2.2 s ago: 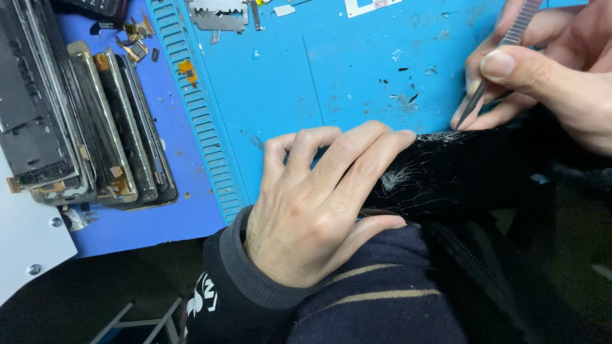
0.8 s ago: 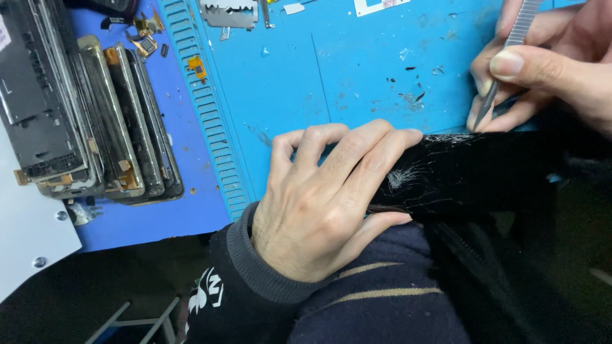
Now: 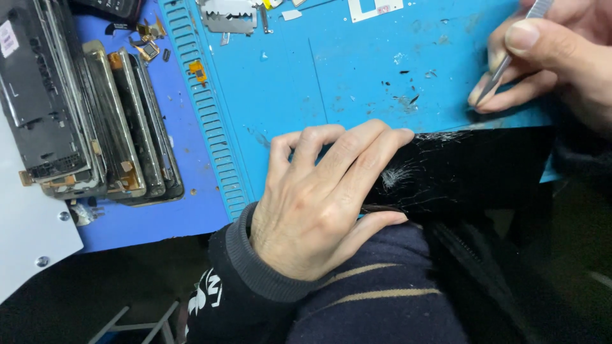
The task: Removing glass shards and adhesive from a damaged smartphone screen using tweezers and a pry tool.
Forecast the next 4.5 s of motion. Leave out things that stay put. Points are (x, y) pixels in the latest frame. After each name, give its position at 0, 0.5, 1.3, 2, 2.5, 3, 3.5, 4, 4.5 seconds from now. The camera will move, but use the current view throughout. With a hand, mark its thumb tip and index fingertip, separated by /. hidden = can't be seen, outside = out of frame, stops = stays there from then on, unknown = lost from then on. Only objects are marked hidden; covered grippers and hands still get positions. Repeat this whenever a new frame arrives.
metal tweezers with ridged grip: (525, 26) (507, 49) (508, 49) (509, 50) (505, 50) (508, 48) (517, 48) (528, 45) (559, 64)
right hand: (512, 39)/(503, 56) (498, 57)/(499, 49) (494, 61)/(499, 54) (499, 59)/(501, 53) (493, 62)/(498, 64) (495, 62)/(498, 45) (504, 60)/(506, 42) (510, 61)/(526, 40) (571, 38)/(564, 36)

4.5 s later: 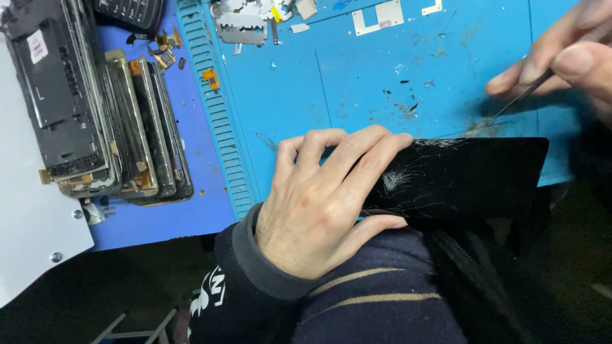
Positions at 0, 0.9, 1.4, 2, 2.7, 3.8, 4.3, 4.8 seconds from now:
cracked black smartphone screen: (436, 178) (464, 188) (463, 189) (464, 184) (465, 189) (461, 188) (455, 181) (450, 180)
metal tweezers with ridged grip: (553, 73) (496, 138) (501, 127) (518, 99) (505, 93) (527, 81) (524, 87) (520, 87)
left hand: (398, 231)/(403, 137) (411, 237)/(411, 137) (411, 240)/(410, 138) (411, 233)/(414, 130) (412, 238)/(415, 135) (410, 235)/(416, 136) stops
right hand: (564, 49)/(557, 47) (498, 139)/(483, 120) (497, 130)/(487, 114) (510, 102)/(500, 80) (490, 98)/(487, 71) (520, 77)/(490, 51) (508, 77)/(489, 65) (501, 74)/(482, 51)

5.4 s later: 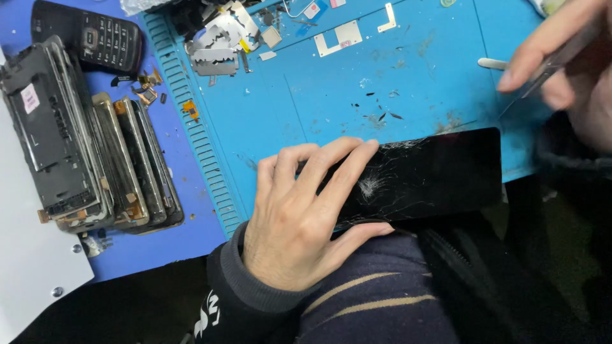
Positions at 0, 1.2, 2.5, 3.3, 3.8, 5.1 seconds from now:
cracked black smartphone screen: (409, 181) (415, 164) (414, 165) (413, 168) stops
metal tweezers with ridged grip: (558, 61) (485, 70) (477, 70) (475, 72) (469, 70) (470, 67)
left hand: (385, 234)/(368, 143) (388, 220)/(375, 128) (384, 219)/(376, 134) stops
right hand: (596, 26)/(527, 63) (478, 73)/(471, 58) (462, 78)/(463, 91) (459, 80)/(465, 89) (459, 79)/(464, 71) (455, 77)/(463, 79)

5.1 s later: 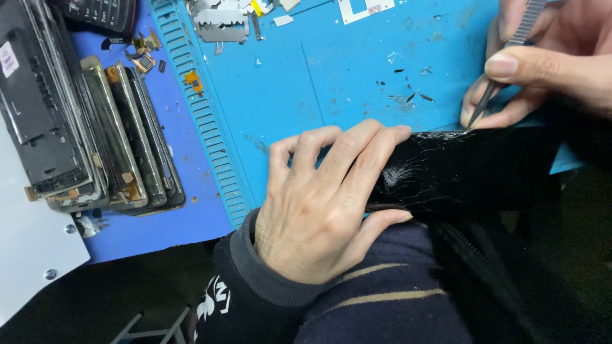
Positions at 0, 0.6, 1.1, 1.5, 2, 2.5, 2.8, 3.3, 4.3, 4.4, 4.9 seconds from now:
metal tweezers with ridged grip: (514, 46) (522, 48) (511, 51) (507, 51) (513, 52) (516, 48) (514, 52) (507, 53) (507, 54) (507, 53) (528, 54)
right hand: (494, 57)/(502, 59) (503, 59)/(496, 72) (496, 59)/(497, 62) (488, 63)/(501, 66) (494, 64)/(505, 65) (502, 59)/(515, 50) (497, 59)/(504, 57) (486, 65)/(500, 60) (487, 71)/(501, 50) (488, 71)/(501, 50) (512, 64)/(520, 39)

